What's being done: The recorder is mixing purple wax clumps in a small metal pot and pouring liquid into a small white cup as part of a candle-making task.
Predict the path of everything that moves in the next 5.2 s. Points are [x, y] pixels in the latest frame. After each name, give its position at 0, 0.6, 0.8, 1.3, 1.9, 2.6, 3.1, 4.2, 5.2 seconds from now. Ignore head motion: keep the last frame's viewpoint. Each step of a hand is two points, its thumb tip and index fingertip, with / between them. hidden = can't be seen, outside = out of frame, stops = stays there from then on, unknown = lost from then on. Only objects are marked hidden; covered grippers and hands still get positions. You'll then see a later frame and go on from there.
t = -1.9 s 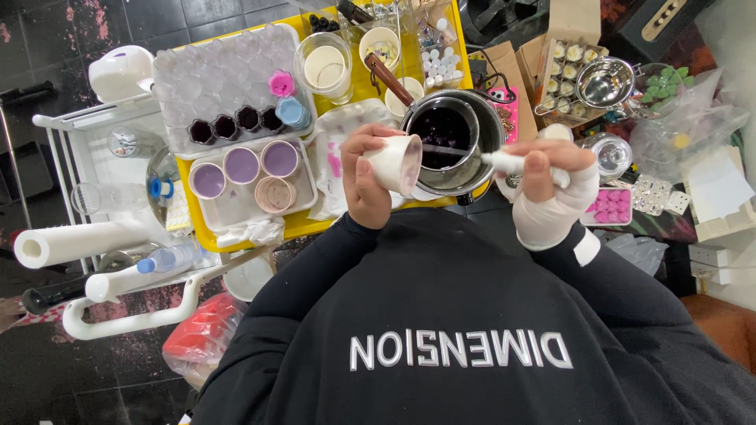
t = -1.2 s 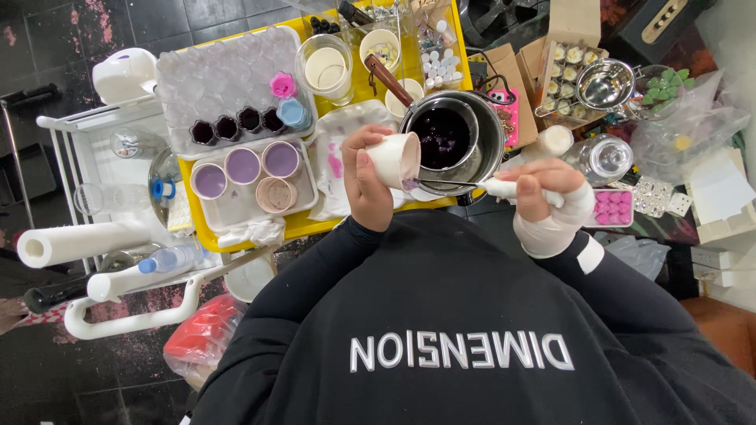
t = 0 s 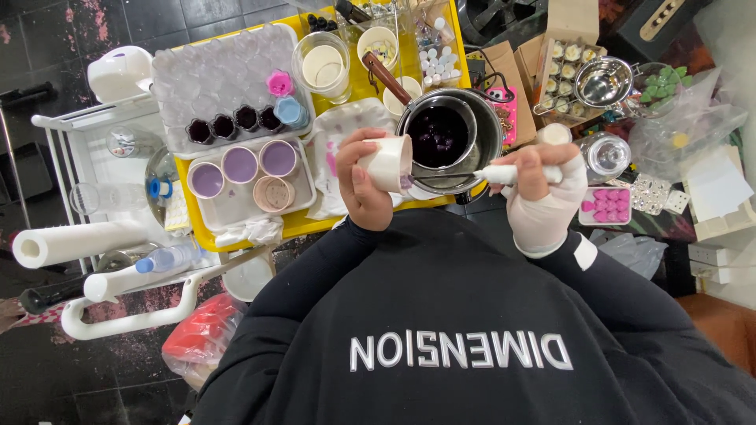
white paper cup with wax residue: [389, 163] [386, 164] [388, 164] [396, 163] [397, 166] [393, 174] [389, 173] [406, 168] [407, 166]
white-handled metal spatula: [482, 174] [482, 162] [488, 174] [462, 180] [480, 171] [472, 182] [480, 168] [467, 188] [485, 170]
left hand: [358, 167]/[371, 145] [359, 177]/[369, 151] [361, 176]/[371, 150] [353, 155]/[378, 139] [357, 159]/[381, 142] [354, 177]/[378, 153] [353, 189]/[370, 137] [379, 152]/[395, 142] [380, 159]/[393, 144]
right hand: [530, 156]/[529, 158] [527, 152]/[525, 156] [538, 154]/[537, 156] [479, 187]/[496, 188] [516, 159]/[516, 168] [507, 168]/[512, 169] [525, 148]/[529, 152] [483, 198]/[499, 199] [509, 181]/[519, 181]

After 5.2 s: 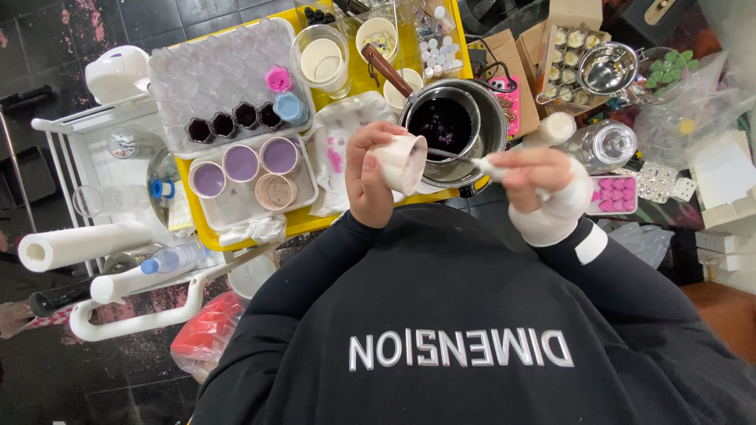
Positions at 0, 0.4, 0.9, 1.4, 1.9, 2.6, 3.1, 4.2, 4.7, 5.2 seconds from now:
white paper cup with wax residue: [402, 163] [401, 163] [399, 166] [398, 161] [403, 161] [402, 165] [388, 166] [368, 179] stops
white-handled metal spatula: [481, 164] [479, 162] [472, 178] [490, 176] [469, 181] [485, 172] [526, 136] [480, 114] [480, 119] [472, 134]
left hand: [374, 156]/[387, 140] [376, 155]/[389, 141] [365, 158]/[386, 143] [362, 153]/[384, 139] [361, 143]/[392, 134] [364, 146]/[395, 127] [335, 137]/[386, 132] [334, 155]/[363, 146] stops
right hand: [505, 174]/[516, 175] [508, 169]/[515, 167] [507, 168]/[510, 168] [533, 171]/[537, 172] [489, 183]/[504, 185] [498, 191]/[520, 188] [612, 115]/[594, 123] [498, 107]/[500, 98] [493, 108]/[493, 99] [486, 133]/[482, 124]

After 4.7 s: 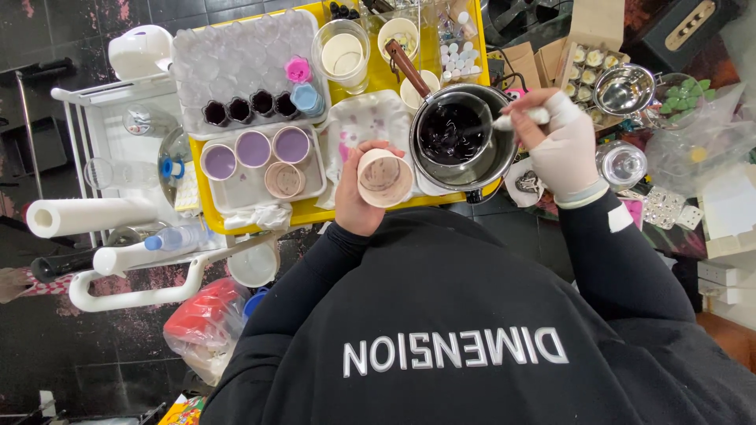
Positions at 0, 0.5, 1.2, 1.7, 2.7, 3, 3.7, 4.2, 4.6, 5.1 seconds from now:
white paper cup with wax residue: [385, 178] [385, 178] [389, 180] [389, 175] [393, 169] [393, 170] [435, 142] [426, 161] [420, 159] [426, 181]
white-handled metal spatula: [500, 124] [490, 138] [506, 128] [513, 122] [529, 127] [534, 128] [524, 144] [464, 184] [457, 191] [477, 207]
left hand: [353, 151]/[382, 146] [354, 151]/[383, 146] [357, 152]/[387, 146] [356, 150]/[385, 141] [348, 148]/[380, 138] [350, 149]/[380, 139] [408, 113]/[443, 105] [394, 120]/[438, 128] [394, 132]/[421, 129] [408, 136]/[439, 151]
right hand: [514, 114]/[515, 105] [505, 138]/[502, 129] [532, 114]/[536, 102] [538, 111]/[542, 102] [572, 118]/[577, 104] [582, 113]/[582, 105] [576, 143]/[588, 135] [487, 225]/[486, 215] [478, 224]/[471, 221] [515, 232]/[522, 230]

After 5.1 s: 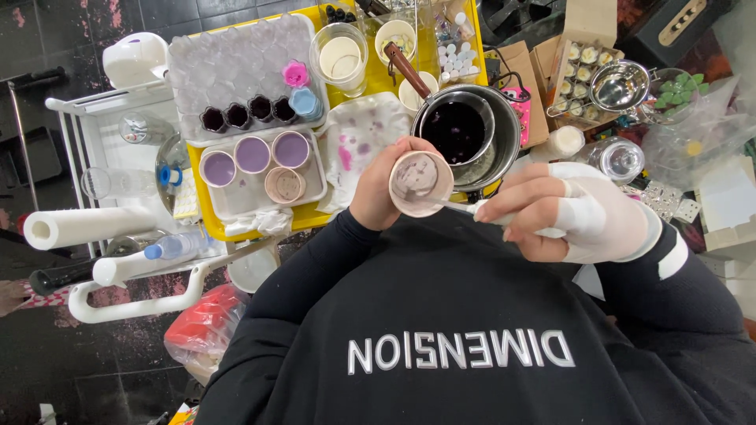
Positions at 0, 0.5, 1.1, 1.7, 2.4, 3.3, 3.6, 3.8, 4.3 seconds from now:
white paper cup with wax residue: [421, 183] [421, 173] [410, 167] [404, 154] [395, 169] [403, 162] [404, 174] [406, 182] [408, 167]
white-handled metal spatula: [472, 209] [448, 203] [459, 198] [442, 192] [457, 223] [457, 199] [473, 177] [489, 173] [463, 216]
left hand: [402, 139]/[433, 153] [394, 138]/[423, 141] [366, 150]/[398, 134] [367, 170]/[372, 132] [353, 177]/[363, 144] [364, 166]/[375, 138] [368, 175]/[382, 152] [364, 161]/[389, 148] [365, 138]/[398, 134]
right hand: [511, 234]/[517, 231] [486, 244]/[472, 237] [476, 227]/[466, 218] [450, 239]/[437, 225] [468, 259]/[465, 270] [462, 238]/[458, 233] [505, 171]/[494, 162] [536, 157]/[535, 146] [476, 246]/[466, 254]

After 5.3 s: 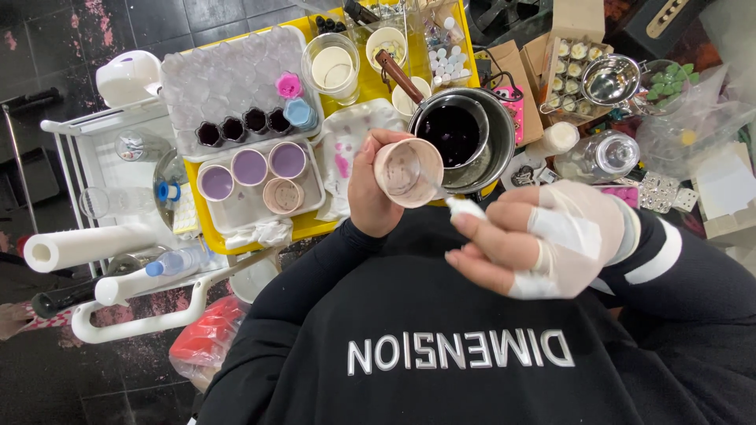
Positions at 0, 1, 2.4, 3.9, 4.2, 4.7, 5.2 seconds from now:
white-handled metal spatula: [455, 204] [457, 205] [445, 206] [463, 193] [465, 190] [480, 180] [465, 176]
left hand: [366, 141]/[400, 140] [366, 145]/[394, 139] [366, 133]/[405, 135] [377, 136]/[411, 137] [376, 135]/[408, 137] [385, 140]/[419, 144] [377, 140]/[412, 149]
right hand: [467, 234]/[453, 247] [472, 237]/[462, 238] [466, 238]/[451, 234] [483, 217]/[472, 217] [487, 209]/[474, 210] [498, 202]/[491, 200] [498, 164]/[491, 165]

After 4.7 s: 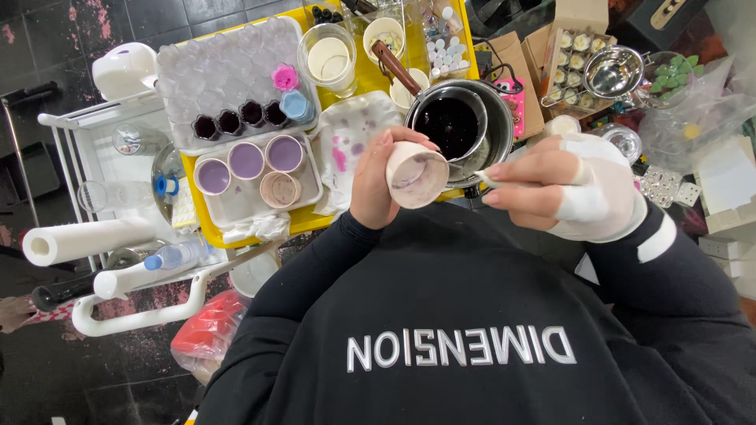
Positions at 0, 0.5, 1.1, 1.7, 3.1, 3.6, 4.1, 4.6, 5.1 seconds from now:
white paper cup with wax residue: [416, 175] [407, 177] [400, 170] [400, 165] [395, 156] [400, 157] [403, 160] [398, 160] [397, 161]
white-handled metal spatula: [483, 176] [467, 172] [481, 163] [484, 157] [479, 178] [485, 160] [481, 173] [498, 175] [484, 173]
left hand: [387, 135]/[421, 140] [378, 135]/[413, 145] [357, 136]/[395, 136] [352, 152]/[387, 134] [349, 145]/[380, 128] [358, 130]/[390, 128] [363, 135]/[394, 133] [356, 143]/[384, 133] [354, 142]/[381, 132]
right hand: [501, 199]/[494, 197] [501, 160]/[494, 161] [517, 155]/[517, 166] [532, 143]/[531, 143] [510, 176]/[515, 174] [518, 163]/[519, 161] [507, 173]/[498, 174] [529, 170]/[531, 173] [514, 173]/[503, 178]

